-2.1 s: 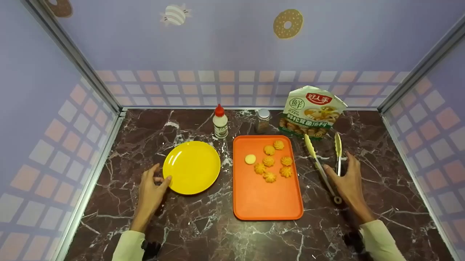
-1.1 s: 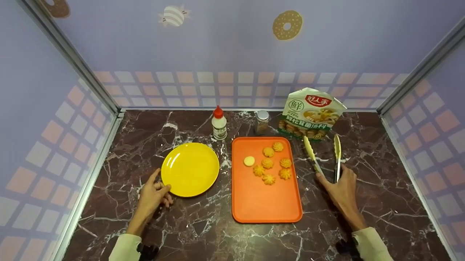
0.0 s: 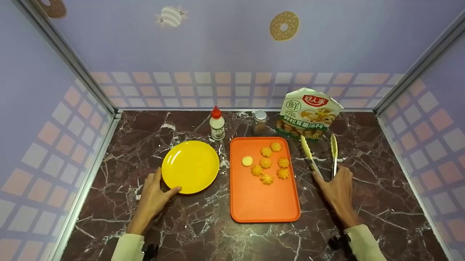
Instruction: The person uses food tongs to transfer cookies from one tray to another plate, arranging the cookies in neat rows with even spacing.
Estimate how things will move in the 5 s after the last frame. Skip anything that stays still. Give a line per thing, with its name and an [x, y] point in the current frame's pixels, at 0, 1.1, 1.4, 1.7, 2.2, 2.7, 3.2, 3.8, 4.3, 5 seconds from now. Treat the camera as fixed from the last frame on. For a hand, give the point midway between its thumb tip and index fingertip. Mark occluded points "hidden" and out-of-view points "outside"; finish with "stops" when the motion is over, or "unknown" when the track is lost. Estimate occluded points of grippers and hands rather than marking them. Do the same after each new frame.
right hand: [322, 167] [322, 169] [323, 169] [323, 169] [325, 167] [333, 170] [333, 170] [329, 167] stops

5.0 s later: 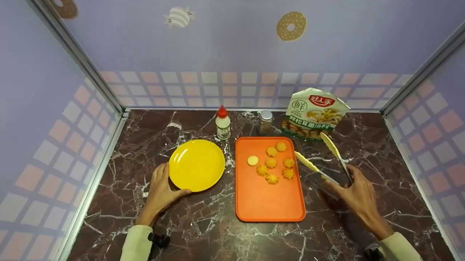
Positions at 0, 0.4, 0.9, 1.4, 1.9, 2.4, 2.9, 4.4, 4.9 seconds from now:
metal tongs with yellow tips: [331, 167] [328, 168] [322, 168] [319, 169] [315, 169] [310, 171] [306, 171] [298, 166] [297, 167]
right hand: [333, 170] [330, 172] [325, 174] [323, 174] [320, 176] [317, 177] [313, 175] [305, 168] [304, 168]

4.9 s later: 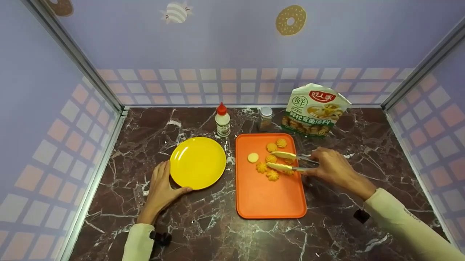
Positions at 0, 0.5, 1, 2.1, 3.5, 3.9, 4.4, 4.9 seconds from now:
metal tongs with yellow tips: [298, 163] [298, 165] [297, 164] [288, 161] [266, 154] [258, 154] [251, 154] [242, 152]
golden swirl cookie: [271, 159] [272, 159] [272, 156] [262, 153] [241, 147] [232, 147] [225, 148] [218, 147]
right hand: [305, 165] [305, 166] [305, 168] [296, 164] [274, 156] [265, 155] [257, 156] [249, 154]

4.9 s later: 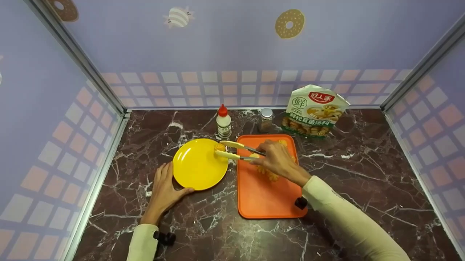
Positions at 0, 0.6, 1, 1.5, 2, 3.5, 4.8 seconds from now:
metal tongs with yellow tips: [243, 153] [233, 153] [230, 153] [224, 154] [216, 154] [210, 155] [217, 151]
golden swirl cookie: [219, 148] [209, 148] [207, 148] [201, 149] [194, 150] [189, 153] [191, 154]
right hand: [250, 155] [240, 155] [237, 155] [231, 156] [223, 155] [217, 156] [225, 151]

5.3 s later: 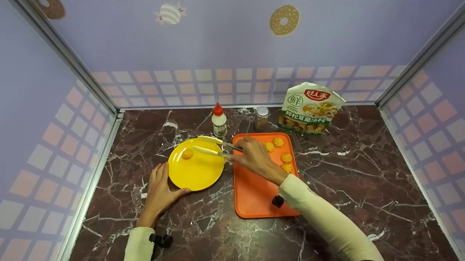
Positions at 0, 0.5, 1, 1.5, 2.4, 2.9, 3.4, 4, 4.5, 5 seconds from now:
metal tongs with yellow tips: [221, 149] [231, 149] [239, 150] [248, 152] [265, 151] [275, 149] [283, 149] [292, 148] [298, 148] [300, 147]
right hand: [229, 152] [239, 151] [247, 154] [255, 156] [271, 155] [282, 153] [289, 153] [299, 153] [306, 153] [308, 152]

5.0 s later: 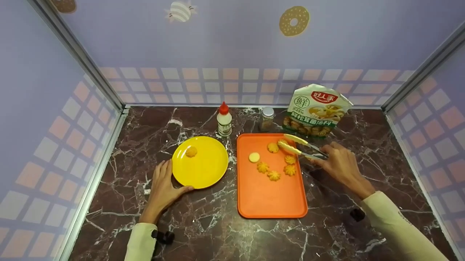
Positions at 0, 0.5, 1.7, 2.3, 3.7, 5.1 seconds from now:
metal tongs with yellow tips: [305, 149] [305, 149] [306, 148] [306, 147] [303, 152] [289, 154]
golden swirl cookie: [283, 143] [283, 143] [283, 144] [284, 142] [282, 141] [267, 145]
right hand: [313, 154] [314, 153] [313, 152] [315, 151] [310, 155] [298, 158]

